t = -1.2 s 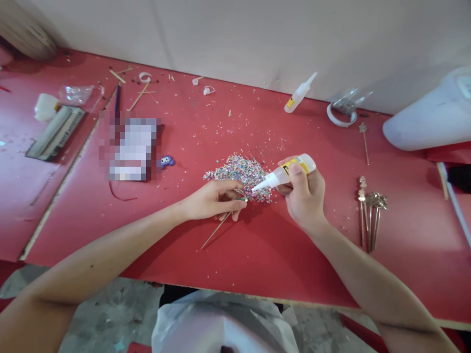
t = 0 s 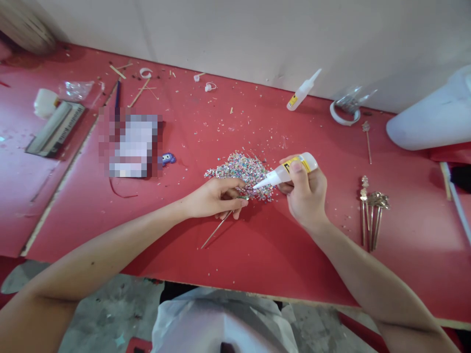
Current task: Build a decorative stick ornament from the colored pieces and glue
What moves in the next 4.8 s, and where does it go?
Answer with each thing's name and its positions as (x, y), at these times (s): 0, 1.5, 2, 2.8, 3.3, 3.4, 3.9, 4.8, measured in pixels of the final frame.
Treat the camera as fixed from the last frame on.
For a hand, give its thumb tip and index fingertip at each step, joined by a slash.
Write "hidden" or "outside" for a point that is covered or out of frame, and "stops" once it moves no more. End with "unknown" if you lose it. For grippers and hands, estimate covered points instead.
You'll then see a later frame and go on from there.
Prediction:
white glue bottle with yellow label: (290, 170) (289, 171) (291, 149) stops
dark metal tweezers: hidden (285, 191) (285, 191) (294, 190) (290, 193) (290, 194) (285, 202) (281, 203)
left hand: (248, 203)/(245, 199) (247, 206)/(246, 201) (249, 206)/(247, 200) (248, 203)/(241, 201) (248, 209)/(246, 207) stops
right hand: (292, 161)/(283, 166) (286, 164)/(280, 168) (284, 159)/(297, 147) (282, 185)/(280, 187) (277, 195)/(271, 194) (275, 195)/(269, 196) (272, 201)/(270, 204) (271, 203)/(265, 203)

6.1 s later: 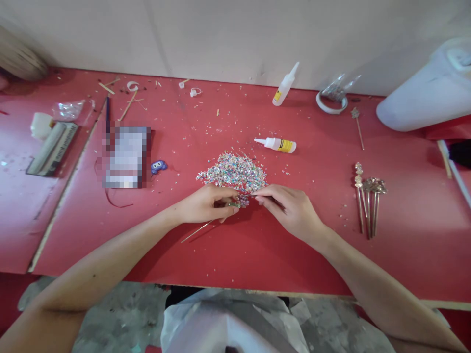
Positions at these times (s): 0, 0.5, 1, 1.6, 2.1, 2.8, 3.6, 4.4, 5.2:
gold stick with jeweled flower head: (210, 222) (204, 222) (200, 226) (206, 222) (207, 225) (203, 187) (202, 191) (204, 189) (209, 208)
dark metal tweezers: (266, 198) (257, 203) (262, 207) (257, 206) (270, 201) (272, 183) (264, 170) (259, 174) (257, 174)
left hand: (239, 210)/(237, 213) (234, 220)/(239, 222) (230, 234)/(234, 238) (233, 221)/(242, 223) (232, 227)/(239, 226) (214, 164)/(212, 165) (217, 167)/(211, 170) (219, 168)/(213, 173) (229, 197)/(238, 193)
right hand: (260, 199)/(254, 199) (260, 204)/(251, 206) (262, 210)/(252, 214) (261, 209)/(255, 207) (263, 201)/(261, 204) (266, 187)/(263, 182) (262, 175)/(257, 170) (259, 179)/(253, 177) (261, 178)/(252, 174)

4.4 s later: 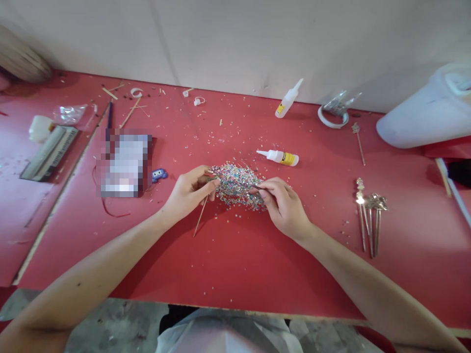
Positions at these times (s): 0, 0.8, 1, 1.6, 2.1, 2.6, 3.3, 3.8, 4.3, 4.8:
gold stick with jeweled flower head: (205, 202) (210, 223) (208, 221) (210, 209) (212, 211) (209, 207) stops
dark metal tweezers: (261, 188) (259, 188) (261, 186) (267, 185) (269, 181) (268, 184) (266, 185) (262, 196) (260, 197) (260, 203)
left hand: (221, 181)/(215, 185) (231, 212)/(240, 208) (233, 214)/(243, 209) (229, 205)/(241, 195) (230, 206)/(247, 192) (228, 201)/(243, 190) (228, 198)/(233, 197) (233, 202)/(234, 205) (232, 206)/(228, 215) (229, 204)/(227, 210)
right hand: (261, 193)/(255, 191) (263, 192)/(254, 187) (264, 190)/(255, 184) (263, 187)/(257, 182) (267, 183)/(262, 180) (264, 183)/(259, 183) (265, 187)/(261, 185) (259, 197)/(256, 195) (259, 199)/(255, 197) (256, 205)/(255, 205)

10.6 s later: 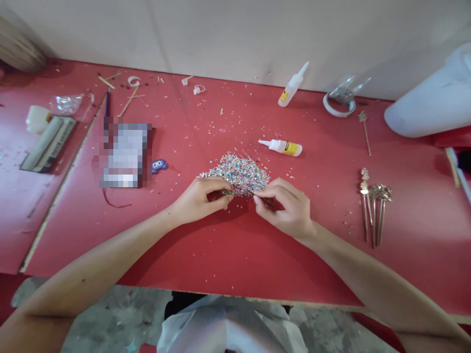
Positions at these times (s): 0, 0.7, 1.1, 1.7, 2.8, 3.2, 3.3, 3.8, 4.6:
dark metal tweezers: (262, 197) (263, 196) (263, 195) (263, 197) (264, 194) stops
right hand: (258, 199)/(257, 198) (259, 199)/(258, 199) (260, 198)/(258, 198) (259, 199)/(257, 198) (260, 196)/(256, 194) (260, 194)/(256, 193) stops

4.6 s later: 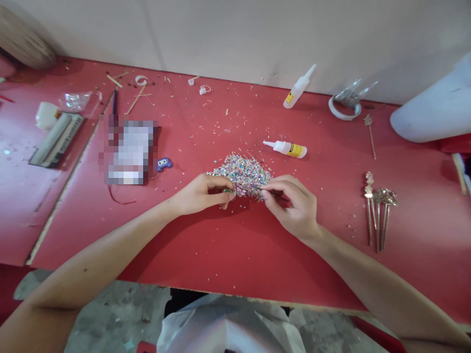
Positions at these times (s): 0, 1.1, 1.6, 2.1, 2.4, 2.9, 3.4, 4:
gold stick with jeweled flower head: (214, 192) (205, 186) (211, 180) (209, 188) (224, 210) (214, 196) (212, 202) (217, 202)
dark metal tweezers: (270, 191) (285, 190) (273, 198) (280, 187) (282, 186) (273, 195) (280, 193) (270, 201)
left hand: (235, 196)/(232, 202) (224, 172)/(221, 177) (228, 180)/(225, 185) (228, 196)/(232, 197) (244, 221)/(251, 223) (238, 200)/(235, 202) (241, 198)/(234, 200) (241, 211)/(236, 215)
right hand: (265, 192)/(262, 191) (278, 192)/(277, 192) (268, 202)/(264, 198) (274, 190)/(273, 186) (275, 189)/(273, 185) (269, 197)/(266, 197) (274, 195)/(272, 195) (267, 203)/(264, 201)

